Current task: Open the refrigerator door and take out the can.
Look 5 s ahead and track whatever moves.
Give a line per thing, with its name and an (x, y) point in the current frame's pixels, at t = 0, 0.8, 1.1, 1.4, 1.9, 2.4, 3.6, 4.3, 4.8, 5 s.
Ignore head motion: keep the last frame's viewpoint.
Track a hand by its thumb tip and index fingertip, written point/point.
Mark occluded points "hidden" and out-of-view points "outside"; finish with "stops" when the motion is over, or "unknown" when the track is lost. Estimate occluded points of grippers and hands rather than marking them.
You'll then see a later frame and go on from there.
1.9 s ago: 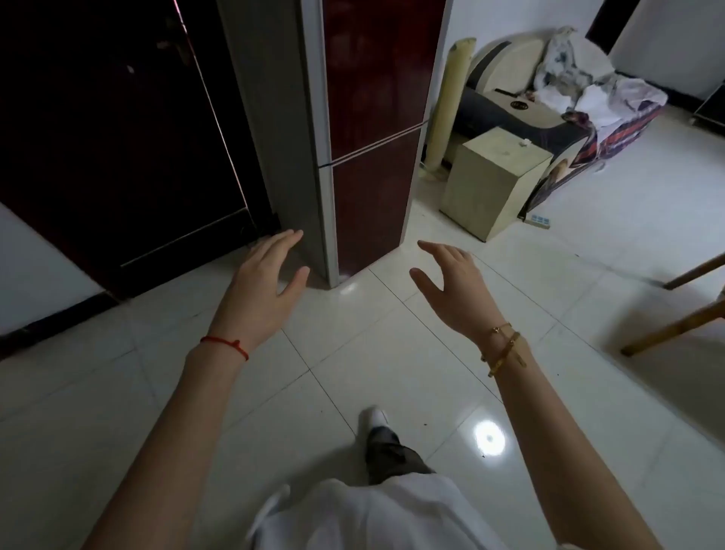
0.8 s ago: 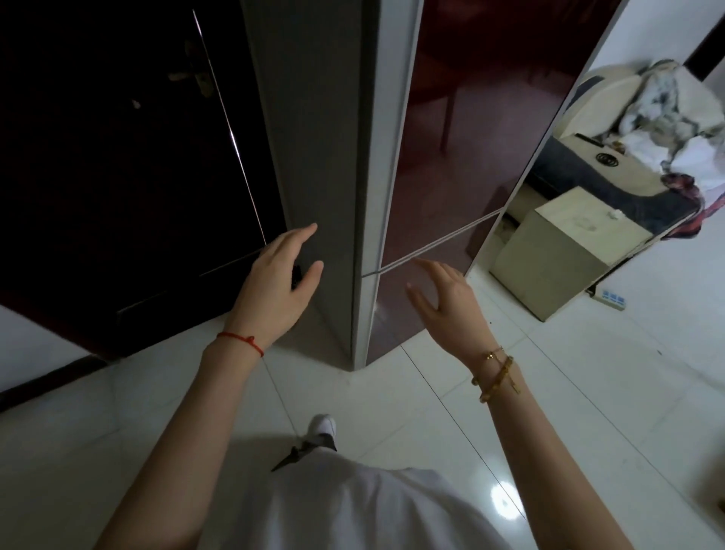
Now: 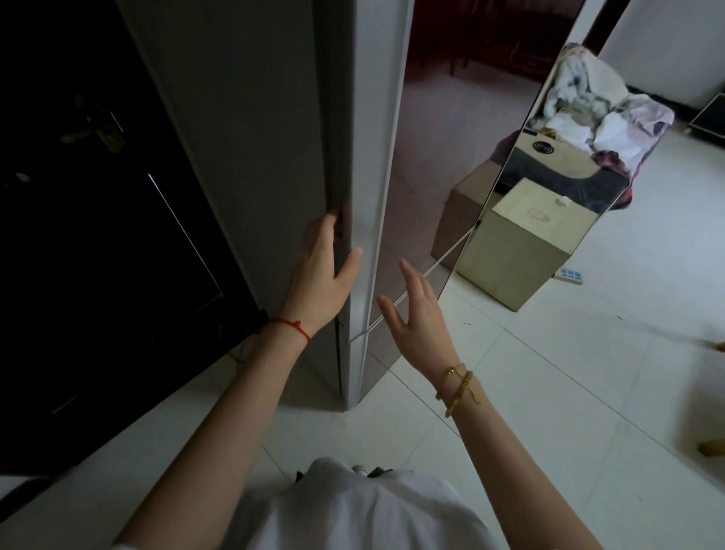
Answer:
dark red upper refrigerator door: (453, 130) (468, 144) (511, 159) (561, 173) (619, 173) (632, 161) (591, 80) (550, 65) (550, 59) (551, 57)
blue Pepsi can: hidden hidden (501, 125) (501, 125) (501, 125) (501, 125) (501, 125) (501, 125) (501, 125) outside
left hand: (357, 244)/(338, 209) (391, 271)/(398, 251) (420, 263)/(429, 229) (466, 238)/(461, 174) (561, 250)/(579, 188) (699, 274)/outside outside outside outside outside
right hand: (376, 295)/(402, 259) (386, 280)/(434, 246) (449, 295)/(501, 266) (504, 312)/(562, 285) (629, 332)/(695, 307) outside outside outside outside outside

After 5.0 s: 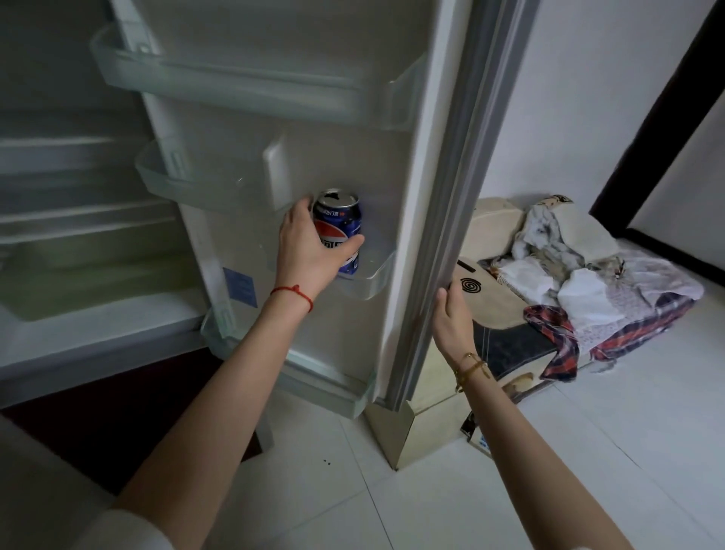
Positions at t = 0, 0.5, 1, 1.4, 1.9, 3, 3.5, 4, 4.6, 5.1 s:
dark red upper refrigerator door: (312, 193) (311, 187) (307, 197) (304, 217) (250, 257) outside outside outside outside outside
blue Pepsi can: (336, 231) (333, 223) (307, 244) (255, 310) (60, 448) outside outside outside outside outside
left hand: (360, 236)/(313, 199) (357, 229)/(320, 201) (335, 252)/(295, 209) (283, 324)/(244, 269) (104, 464)/(48, 393) outside outside outside outside outside
right hand: (441, 286)/(447, 268) (441, 288)/(444, 272) (437, 304)/(434, 295) (425, 329)/(419, 317) (353, 404)/(366, 373) outside outside outside outside outside

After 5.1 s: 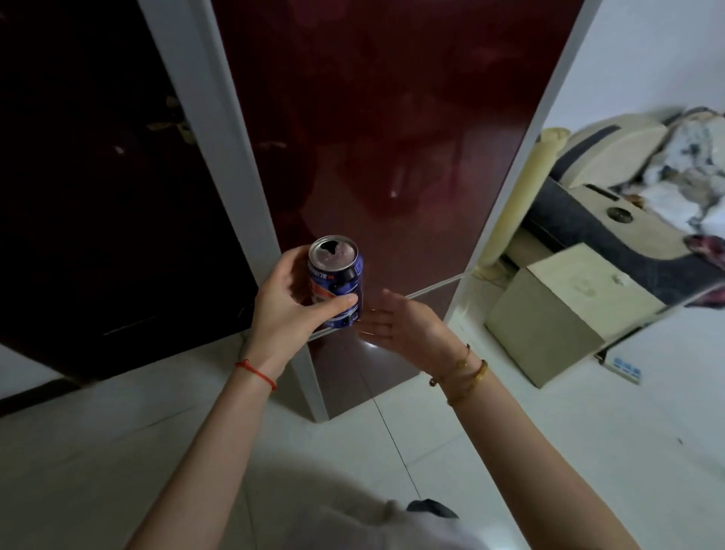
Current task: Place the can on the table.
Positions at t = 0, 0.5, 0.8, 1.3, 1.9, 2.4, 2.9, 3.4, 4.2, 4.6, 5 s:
blue Pepsi can: (335, 281) (483, 362) (643, 488) outside outside hidden hidden hidden outside outside outside
left hand: (352, 304)/(327, 253) (487, 395)/(483, 331) (638, 521)/(646, 449) outside unknown
right hand: (380, 294)/(355, 310) (515, 398)/(476, 395) (675, 544)/(624, 522) outside outside unknown

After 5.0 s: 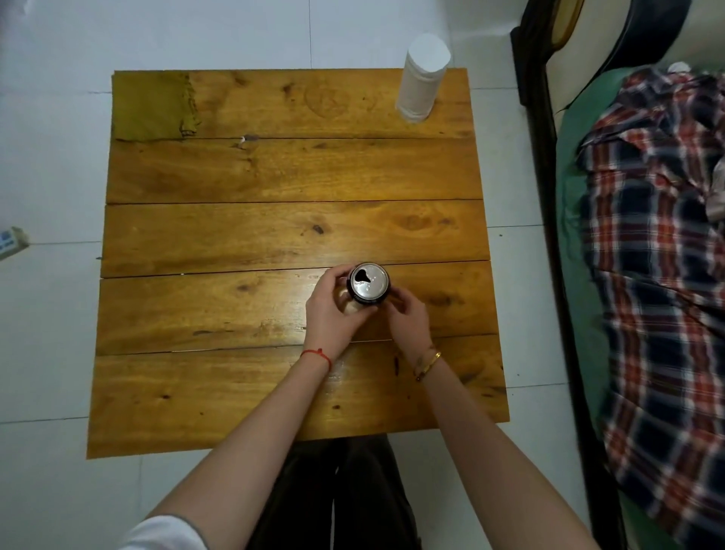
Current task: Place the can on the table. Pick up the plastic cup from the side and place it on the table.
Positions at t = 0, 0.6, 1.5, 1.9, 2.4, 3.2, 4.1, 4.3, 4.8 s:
left hand: (378, 309)/(356, 272) (315, 356)/(303, 306) outside outside unknown
right hand: (385, 304)/(383, 285) (407, 333)/(415, 297) outside/(151, 454) outside outside unknown

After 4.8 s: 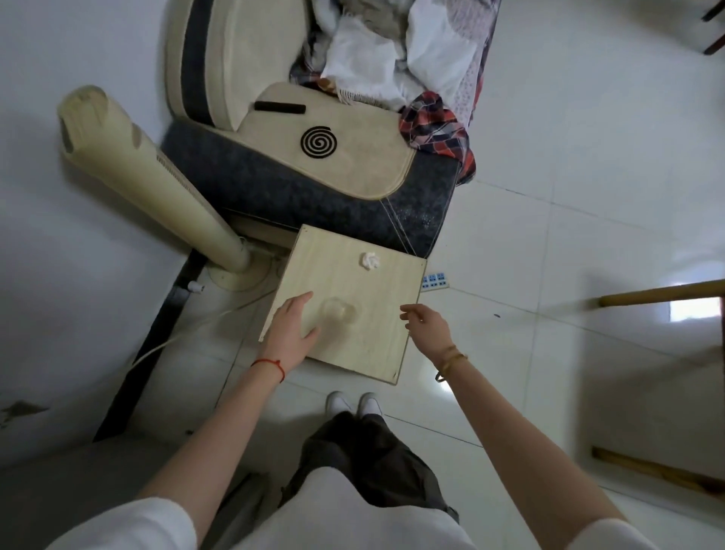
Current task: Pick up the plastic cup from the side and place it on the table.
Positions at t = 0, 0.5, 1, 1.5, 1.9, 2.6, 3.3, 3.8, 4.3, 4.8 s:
clear plastic cup: (336, 312) (336, 312) (350, 308) (360, 291) (381, 322) (701, 513) outside outside outside outside
left hand: (316, 330)/(310, 293) (342, 334)/(326, 298) (359, 318)/(346, 297) (371, 311)/(357, 274) (392, 356)/(381, 306) outside outside outside outside outside
right hand: (414, 315)/(401, 311) (382, 320)/(372, 319) (372, 310)/(363, 310) (385, 305)/(374, 308) (410, 350)/(395, 346) outside/(686, 543) outside outside outside outside

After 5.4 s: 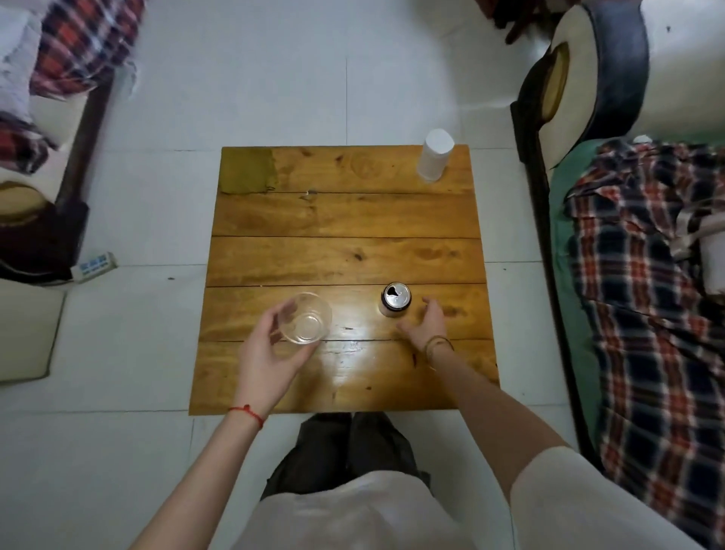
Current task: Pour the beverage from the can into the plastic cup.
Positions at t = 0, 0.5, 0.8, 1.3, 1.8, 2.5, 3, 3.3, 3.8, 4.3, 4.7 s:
blue Pepsi can: (394, 301) (396, 297) (407, 270) (424, 186) (434, 94) outside outside outside outside outside outside
clear plastic cup: (305, 319) (312, 314) (307, 288) (310, 207) (291, 145) (280, 142) (271, 151) (265, 154) (256, 146) (252, 139) (257, 138)
left hand: (321, 343)/(297, 300) (327, 334)/(304, 298) (322, 311)/(298, 268) (329, 246)/(303, 176) (315, 194)/(285, 109) (308, 184)/(270, 99) (298, 189)/(259, 108) (292, 190)/(252, 108) (284, 182)/(244, 104) (280, 174)/(239, 98) (287, 176)/(244, 97)
right hand: (393, 323)/(421, 300) (380, 305)/(403, 293) (387, 283)/(415, 262) (395, 214)/(430, 134) (390, 145)/outside (371, 39)/outside (364, 30)/outside (351, 28)/outside (327, 30)/outside (327, 24)/outside (346, 29)/outside

